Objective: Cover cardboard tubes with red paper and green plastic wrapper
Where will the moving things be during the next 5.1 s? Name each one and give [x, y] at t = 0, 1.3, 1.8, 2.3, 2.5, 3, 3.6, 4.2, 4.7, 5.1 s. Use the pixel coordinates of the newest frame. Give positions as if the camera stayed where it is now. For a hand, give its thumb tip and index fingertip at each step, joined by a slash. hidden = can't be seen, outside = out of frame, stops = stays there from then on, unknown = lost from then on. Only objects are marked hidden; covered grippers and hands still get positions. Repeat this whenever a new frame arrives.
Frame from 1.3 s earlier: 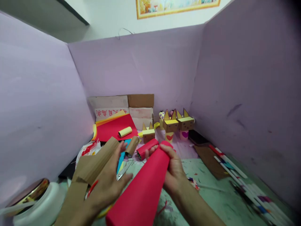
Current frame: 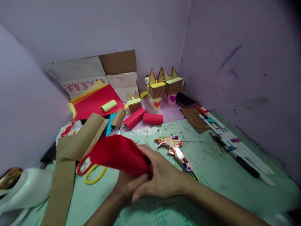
red paper sheet: [120, 155] [124, 149] [128, 151] [141, 153] [140, 157] [143, 163] [120, 143] [126, 145] outside [95, 163]
right hand: [131, 191]/[129, 155] [134, 175]/[128, 138] [145, 135]/[145, 117] [142, 128]/[145, 126] [145, 125]/[150, 128] [151, 118]/[154, 122] [134, 170]/[130, 156] [154, 141]/[142, 140] [151, 183]/[136, 213] [157, 109]/[156, 107]

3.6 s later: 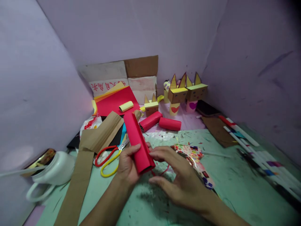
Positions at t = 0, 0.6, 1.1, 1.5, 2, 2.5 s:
red paper sheet: [138, 143] [145, 145] outside [123, 156] [135, 154] [142, 163]
short red-covered tube: [170, 124] [170, 124] [170, 124] [170, 124] [172, 109] [157, 138]
left hand: [142, 145]/[144, 141] [128, 139]/[124, 134] unknown
right hand: [152, 172]/[151, 156] [174, 146]/[162, 143] [177, 188]/[161, 215] [177, 114]/[176, 112] [166, 119]/[166, 115] [156, 137]/[148, 126]

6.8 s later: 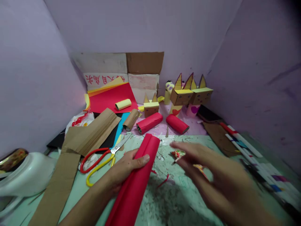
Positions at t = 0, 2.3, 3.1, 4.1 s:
red paper sheet: [134, 183] [139, 182] [139, 174] [146, 195]
longer red-covered tube: hidden [199, 133] [193, 141] [193, 141]
left hand: [151, 155]/[151, 158] [134, 131]/[140, 122] outside/[152, 217] unknown

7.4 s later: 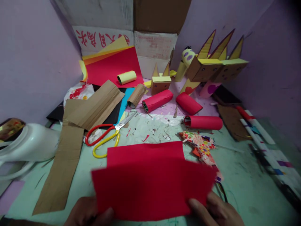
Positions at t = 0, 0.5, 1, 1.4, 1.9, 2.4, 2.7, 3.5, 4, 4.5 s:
red paper sheet: hidden hidden [149, 177] [150, 177] [138, 170] [136, 168] [149, 170] [157, 174] [148, 180] [144, 188]
longer red-covered tube: [203, 122] [203, 122] [203, 122] [203, 122] [203, 122] [203, 122] [203, 122] [246, 132] [182, 184] [190, 197]

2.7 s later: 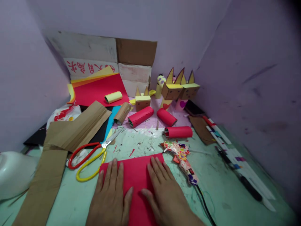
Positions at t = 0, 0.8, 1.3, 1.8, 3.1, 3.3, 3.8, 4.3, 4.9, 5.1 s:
red paper sheet: [136, 185] [145, 189] [137, 197] [129, 202] [142, 190] [141, 191] [134, 186] [132, 175] [131, 168] [124, 174]
longer red-covered tube: [179, 132] [203, 138] [164, 193] [172, 205] [171, 205] [171, 203] [166, 199] hidden hidden hidden
left hand: [127, 188]/[122, 164] [130, 187]/[124, 165] [130, 185]/[123, 164] [161, 212]/[169, 194] [160, 210]/[168, 194] [161, 210]/[168, 193] [152, 215]/[159, 193] [149, 198]/[157, 182] [149, 183]/[155, 181] [150, 182]/[154, 172]
right hand: [144, 185]/[147, 165] [204, 145]/[201, 128] [166, 204]/[162, 181] [171, 220]/[172, 176] [190, 218]/[185, 201] [178, 223]/[178, 179] [173, 205]/[170, 187] [171, 195]/[168, 178] [168, 184]/[161, 178] [168, 181]/[160, 176]

